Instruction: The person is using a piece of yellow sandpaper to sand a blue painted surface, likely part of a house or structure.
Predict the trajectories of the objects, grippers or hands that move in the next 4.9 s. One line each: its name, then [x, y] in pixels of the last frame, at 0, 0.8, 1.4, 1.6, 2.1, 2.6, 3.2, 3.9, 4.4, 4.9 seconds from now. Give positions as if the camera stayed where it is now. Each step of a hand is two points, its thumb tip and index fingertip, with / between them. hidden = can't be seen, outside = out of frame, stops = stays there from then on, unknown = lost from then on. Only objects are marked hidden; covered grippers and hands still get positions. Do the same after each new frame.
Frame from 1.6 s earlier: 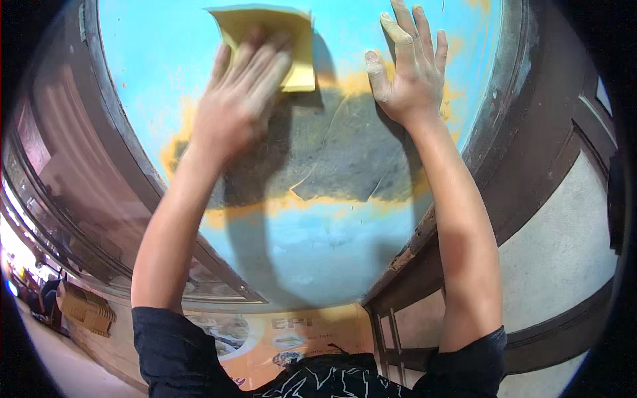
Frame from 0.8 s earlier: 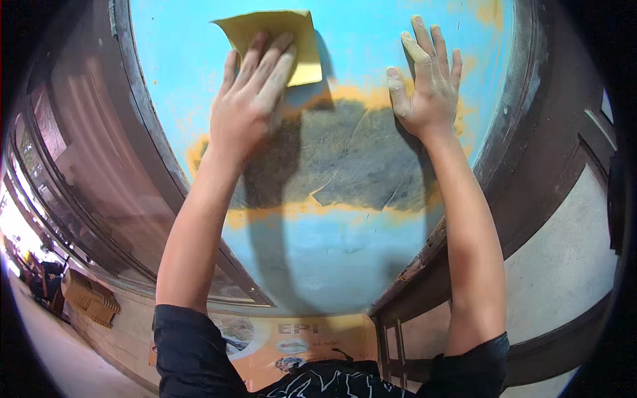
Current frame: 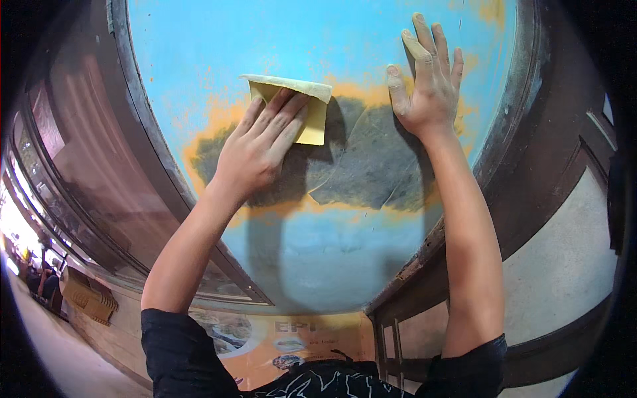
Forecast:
yellow sandpaper sheet: [288, 109] [285, 104] [369, 166] [332, 108] [210, 69] [114, 67] [96, 73] [116, 105] [121, 85] [123, 63]
left hand: [276, 134]/[295, 106] [286, 145]/[310, 108] [351, 203]/[388, 167] [322, 157]/[360, 111] [214, 104]/[228, 66] [124, 98]/[125, 62] [106, 106]/[105, 70] [123, 131]/[123, 94] [130, 117]/[130, 78] [132, 102]/[132, 59]
right hand: [391, 66]/[401, 33] [443, 89]/[459, 55] [498, 132]/[524, 96] [486, 111]/[509, 75] [365, 56]/[373, 16] [235, 29]/outside [207, 28]/outside [204, 25]/outside [203, 25]/outside unknown

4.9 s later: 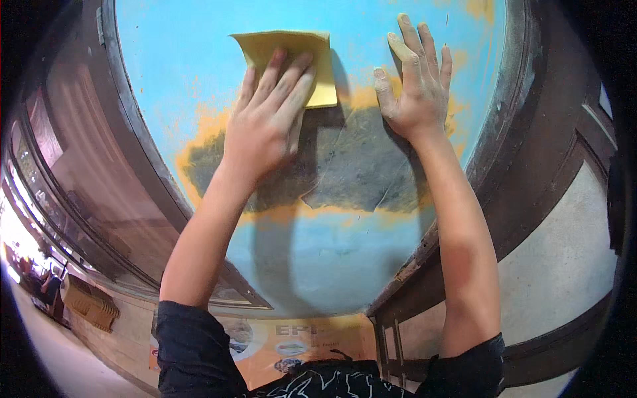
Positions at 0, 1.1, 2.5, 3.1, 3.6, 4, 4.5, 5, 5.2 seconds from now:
yellow sandpaper sheet: [288, 70] [316, 88] [286, 90] [273, 115] [254, 109] [257, 107] [260, 100] [278, 101] [267, 59]
left hand: [292, 108]/[308, 71] [309, 119]/[331, 86] [281, 122]/[299, 88] [258, 139]/[273, 111] [243, 131]/[258, 99] [246, 128]/[264, 97] [255, 121]/[269, 92] [271, 120]/[284, 95] [269, 86]/[281, 60]

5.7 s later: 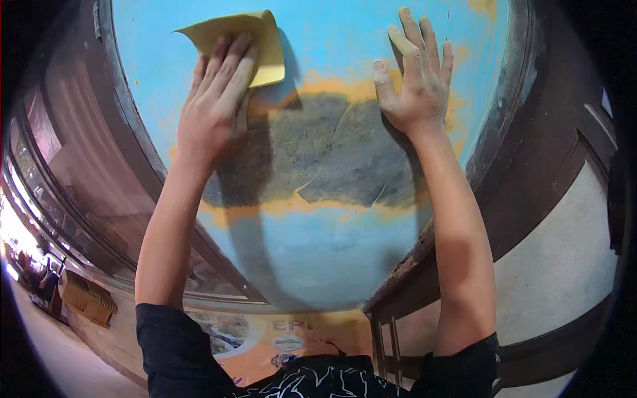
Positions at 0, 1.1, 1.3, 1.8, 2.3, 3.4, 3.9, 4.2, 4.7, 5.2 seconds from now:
yellow sandpaper sheet: [236, 52] [291, 71] [278, 38] [314, 35] [315, 48] [319, 88] [311, 93] [274, 89] [290, 92] [314, 90]
left hand: [244, 91]/[254, 54] [283, 89]/[295, 67] [284, 66]/[291, 44] [316, 60]/[324, 42] [318, 75]/[327, 54] [309, 102]/[322, 87] [302, 104]/[312, 90] [270, 106]/[279, 87] [284, 109]/[296, 90] [308, 106]/[319, 86]
right hand: [380, 63]/[389, 32] [349, 58]/[355, 35] [353, 56]/[357, 35] [366, 55]/[371, 37] [370, 74]/[379, 51] [365, 80]/[369, 64] [367, 81]/[371, 64] [363, 87]/[364, 65] [369, 81]/[373, 61] [382, 76]/[386, 58]

